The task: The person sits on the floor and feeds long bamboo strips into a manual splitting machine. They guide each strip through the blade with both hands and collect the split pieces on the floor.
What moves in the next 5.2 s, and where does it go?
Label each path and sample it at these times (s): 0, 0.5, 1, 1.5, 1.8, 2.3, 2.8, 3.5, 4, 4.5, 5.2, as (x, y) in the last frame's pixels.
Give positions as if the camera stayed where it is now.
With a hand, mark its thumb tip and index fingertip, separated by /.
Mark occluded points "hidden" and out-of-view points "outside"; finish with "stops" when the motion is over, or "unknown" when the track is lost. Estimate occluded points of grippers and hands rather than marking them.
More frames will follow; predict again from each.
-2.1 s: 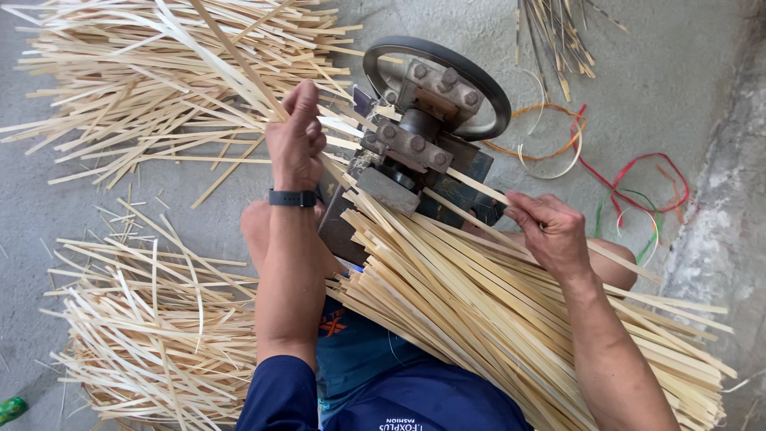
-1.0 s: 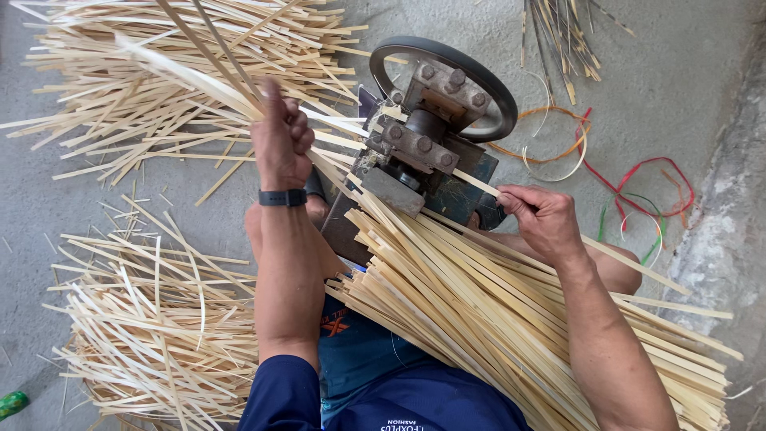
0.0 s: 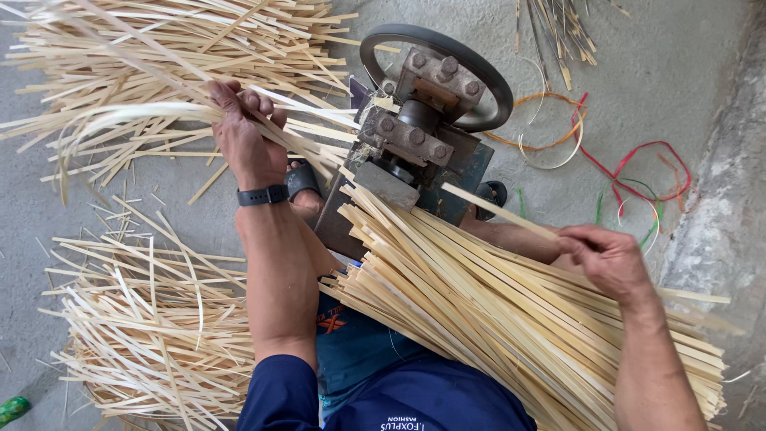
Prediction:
bunch of split bamboo strips: (191, 96) (246, 92) (191, 68) (486, 75) (256, 90) (201, 88) (222, 91) (222, 92) (262, 84) (248, 72) (460, 78)
bamboo strip: (580, 249) (509, 200) (273, 71) hidden hidden hidden hidden hidden hidden hidden hidden
bamboo strip: hidden hidden hidden (563, 75) (565, 80) (514, 193) hidden hidden hidden hidden hidden
bamboo strip: hidden hidden hidden hidden hidden hidden hidden (579, 239) (522, 198) (285, 65) hidden
left hand: (209, 88)/(237, 90) (298, 88)/(309, 98) (238, 42)/(249, 34) (503, 176)/(505, 170) (301, 107)/(346, 99) (233, 80)/(265, 86) (259, 74)/(277, 78) (262, 79)/(273, 82) (319, 92)/(322, 92) (300, 68)/(301, 56) (477, 146)/(505, 135)
right hand: (560, 242)/(559, 233) (513, 201)/(511, 195) (523, 201)/(525, 195) (524, 106)/(515, 89) (630, 148)/(615, 161) (523, 194)/(518, 191) (503, 247)/(500, 242) (537, 239)/(536, 226) (513, 205)/(515, 186) (518, 208)/(520, 197) (634, 106)/(609, 130)

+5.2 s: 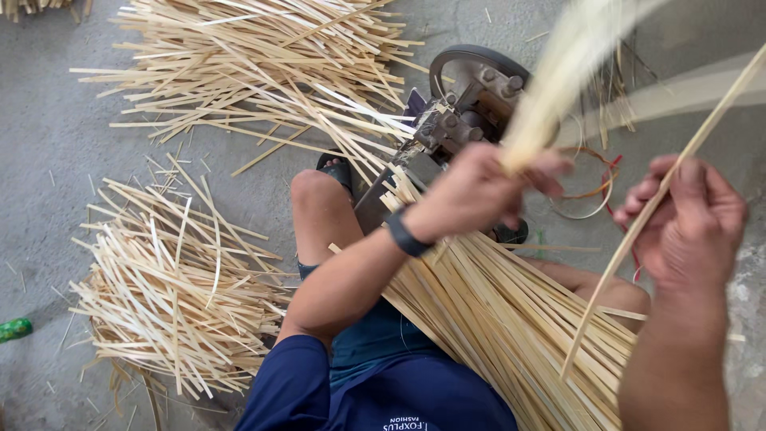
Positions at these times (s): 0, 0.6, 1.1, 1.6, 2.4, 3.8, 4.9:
bunch of split bamboo strips: (545, 102) (296, 72) (340, 76) (329, 71) (341, 73) (355, 74) (345, 76)
bamboo strip: (670, 182) (617, 276) (413, 123) hidden hidden hidden hidden
bamboo strip: hidden hidden hidden (605, 261) (374, 73) hidden hidden
left hand: (547, 163)/(572, 161) (336, 70)/(354, 76) (381, 80)/(387, 87) (370, 73)/(379, 80) (389, 85)/(392, 77) (396, 80)/(402, 74) (391, 80)/(397, 78)
right hand: (689, 167)/(660, 184) (601, 266)/(599, 261) (534, 272)/(538, 248) (587, 258)/(591, 247) (525, 285)/(523, 268) (518, 283)/(521, 272) (546, 225)/(547, 213)

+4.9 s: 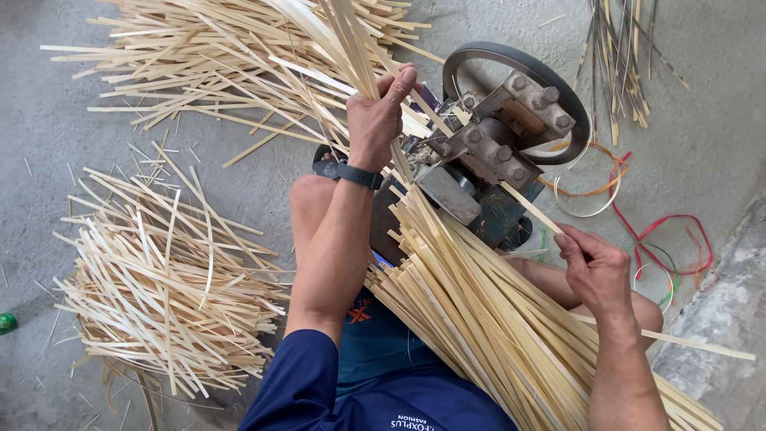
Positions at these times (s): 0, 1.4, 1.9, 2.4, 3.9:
bunch of split bamboo strips: (356, 66) (293, 39) (366, 67) (359, 62) (500, 84)
bamboo strip: hidden (649, 290) (522, 212) hidden hidden
left hand: (407, 74)/(412, 69) (332, 49)/(366, 65) (415, 91)/(413, 88) (399, 71)/(397, 81) (525, 156)/(552, 150)
right hand: (558, 235)/(560, 222) (608, 259)/(616, 251) (550, 240)/(553, 231) (558, 296)/(555, 285) (593, 214)/(602, 170)

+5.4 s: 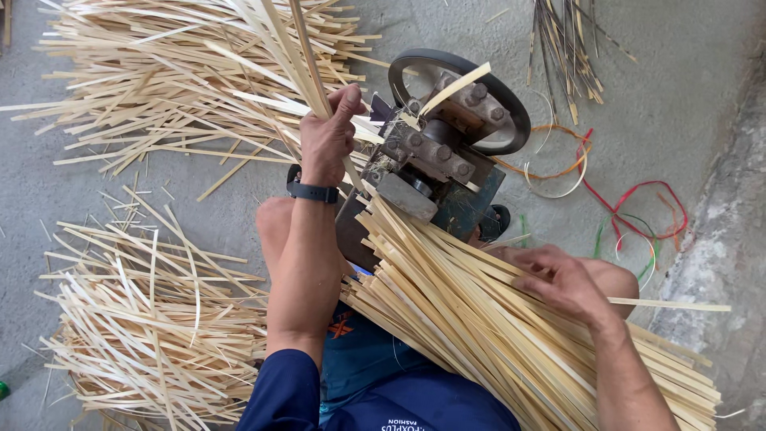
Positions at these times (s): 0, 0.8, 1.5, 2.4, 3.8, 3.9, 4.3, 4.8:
bunch of split bamboo strips: (305, 81) (287, 83) (273, 77) (351, 82) (281, 84) (275, 84) (286, 81) (272, 77)
bamboo strip: hidden (613, 266) (374, 120) hidden hidden hidden hidden hidden
bamboo strip: hidden hidden hidden hidden (588, 282) (600, 279) (574, 241) (357, 104)
left hand: (352, 90)/(358, 92) (333, 86)/(337, 92) (332, 85)/(337, 84) (410, 125)/(427, 112) (328, 84)/(335, 90) (323, 83)/(328, 91) (341, 87)/(341, 87) (335, 77)/(339, 77)
right hand: (521, 276)/(519, 260) (559, 241)/(563, 223) (514, 240)/(515, 224) (712, 174)/(660, 185) (559, 275)/(562, 265) (587, 278)/(586, 269) (570, 243)/(573, 234) (531, 257)/(528, 242)

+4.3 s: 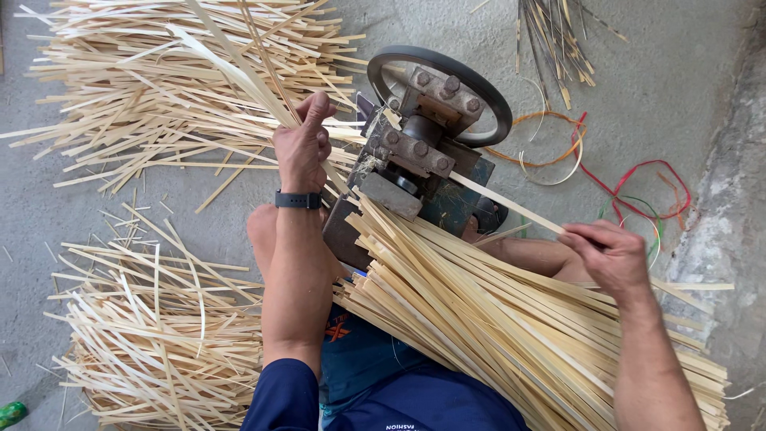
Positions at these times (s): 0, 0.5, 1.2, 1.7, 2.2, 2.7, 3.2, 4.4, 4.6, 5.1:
bunch of split bamboo strips: (266, 96) (251, 92) (564, 132) (182, 112) (254, 88) (245, 103) (272, 117) (210, 109) (182, 121) (66, 245)
bamboo strip: (569, 233) (338, 113) hidden hidden hidden hidden hidden hidden hidden hidden
bamboo strip: hidden hidden (610, 180) (604, 235) (605, 226) (506, 199) hidden hidden hidden hidden
left hand: (320, 97)/(322, 96) (312, 88)/(318, 87) (523, 213)/(518, 200) (229, 93)/(253, 92) (298, 88)/(308, 92) (290, 91)/(296, 94) (316, 99)/(314, 122) (236, 102)/(252, 115) (232, 108)/(246, 114) (134, 249)/(133, 236)
right hand: (564, 236)/(567, 227) (526, 252)/(522, 238) (611, 142)/(591, 150) (612, 231)/(609, 229) (592, 219)/(596, 218) (537, 212)/(539, 207) (523, 238)/(523, 239) (518, 241)/(520, 241) (514, 242)/(519, 240) (506, 252)/(508, 242)

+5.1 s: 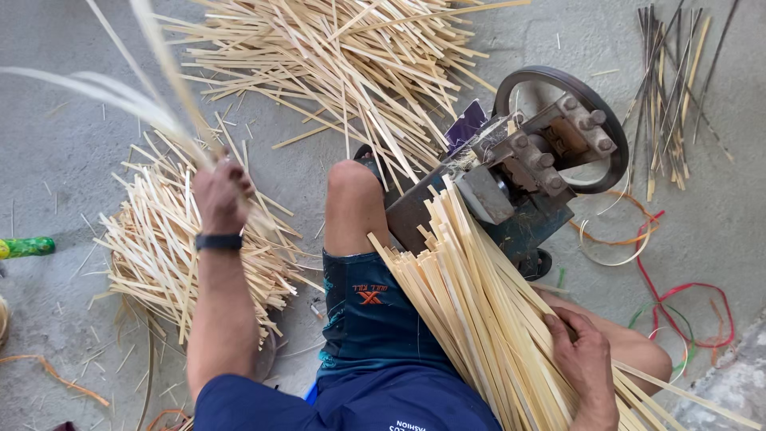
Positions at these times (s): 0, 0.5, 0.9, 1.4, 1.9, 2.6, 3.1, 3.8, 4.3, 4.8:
bunch of split bamboo strips: (180, 126) (206, 212) hidden hidden hidden hidden hidden hidden hidden hidden
bamboo strip: hidden (605, 349) (634, 318) (645, 339) (477, 130) (407, 45) (442, 54) (392, 32) (440, 61) (422, 56)
bamboo strip: hidden hidden hidden hidden hidden (642, 343) (497, 175) (392, 39) (441, 68) (423, 60)
bamboo strip: hidden hidden hidden hidden hidden hidden hidden (617, 331) (472, 126) (422, 48)
left hand: (228, 156)/(231, 145) (248, 197)/(201, 196) (434, 89)/(432, 77) (458, 88)/(461, 89) (475, 95)/(481, 92) (409, 56)/(425, 59) (456, 91)/(457, 97) (397, 56)/(417, 52) (457, 88)/(465, 96) (440, 74)/(450, 85)
right hand: (550, 316)/(553, 308) (568, 327)/(578, 317) (610, 292)/(616, 288) (622, 306)/(619, 304) (586, 291)/(583, 289) (598, 301)/(603, 295) (573, 290)/(574, 285) (588, 303)/(592, 295) (563, 310)/(566, 294) (551, 329)/(549, 325)

